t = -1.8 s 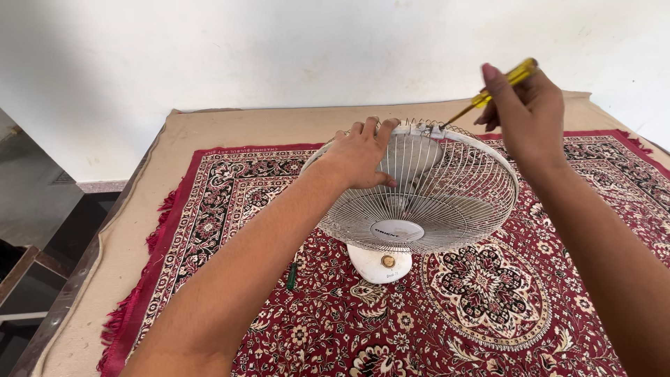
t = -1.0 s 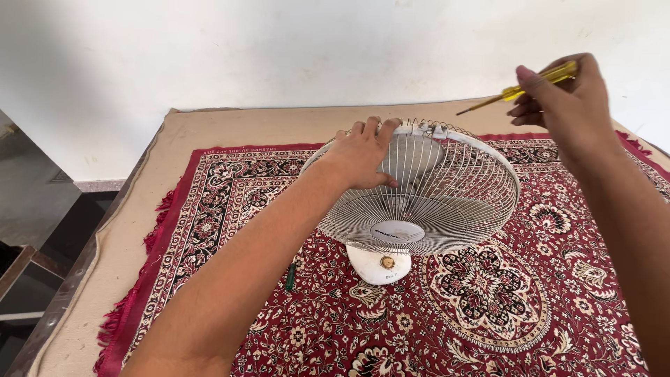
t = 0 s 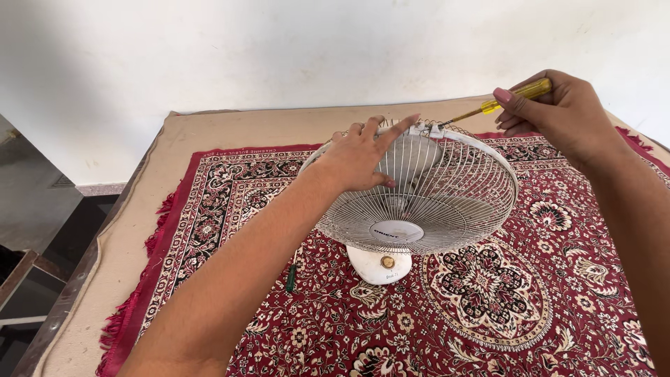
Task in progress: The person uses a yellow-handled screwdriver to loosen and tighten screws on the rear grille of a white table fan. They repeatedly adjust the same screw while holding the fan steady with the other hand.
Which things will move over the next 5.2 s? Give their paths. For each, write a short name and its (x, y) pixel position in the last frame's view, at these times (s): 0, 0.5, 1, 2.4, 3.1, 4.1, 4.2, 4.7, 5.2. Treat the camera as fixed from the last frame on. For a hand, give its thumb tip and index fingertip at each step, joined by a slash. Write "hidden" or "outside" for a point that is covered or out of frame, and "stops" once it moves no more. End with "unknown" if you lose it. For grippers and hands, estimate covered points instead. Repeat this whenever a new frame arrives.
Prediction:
yellow-handled screwdriver: (492, 105) (477, 91) (459, 89) (441, 99) (394, 109) (362, 120) (363, 120) (371, 121) (374, 122)
left hand: (394, 189)/(413, 115) (395, 191)/(410, 117) (411, 131)/(410, 102) (428, 88)/(443, 137) (399, 120)/(385, 124) (364, 127)/(360, 121) (364, 128)/(359, 122) (374, 130)/(368, 125) (373, 129)/(369, 124)
right hand: (503, 96)/(510, 102) (490, 70)/(491, 81) (443, 101)/(452, 87) (433, 114)/(444, 110) (423, 171)/(438, 105) (434, 179)/(442, 128) stops

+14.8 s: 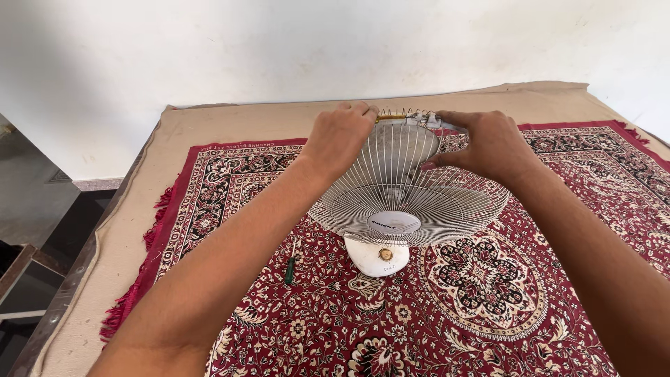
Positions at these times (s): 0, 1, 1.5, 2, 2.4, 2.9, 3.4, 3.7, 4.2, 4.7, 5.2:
left hand: (358, 125)/(369, 109) (360, 126)/(371, 106) (351, 126)/(362, 121) (355, 121)/(367, 118) stops

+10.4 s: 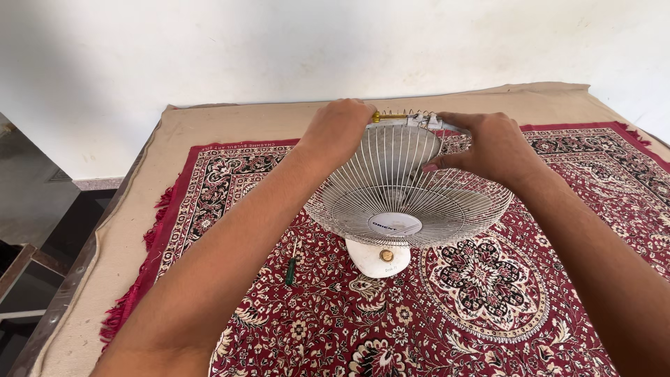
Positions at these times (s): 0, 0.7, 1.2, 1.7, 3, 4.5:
left hand: (356, 120)/(364, 122) (357, 127)/(368, 108) (358, 128)/(369, 107) (355, 131)/(367, 114) (348, 123)/(369, 106) (356, 119)/(379, 103)

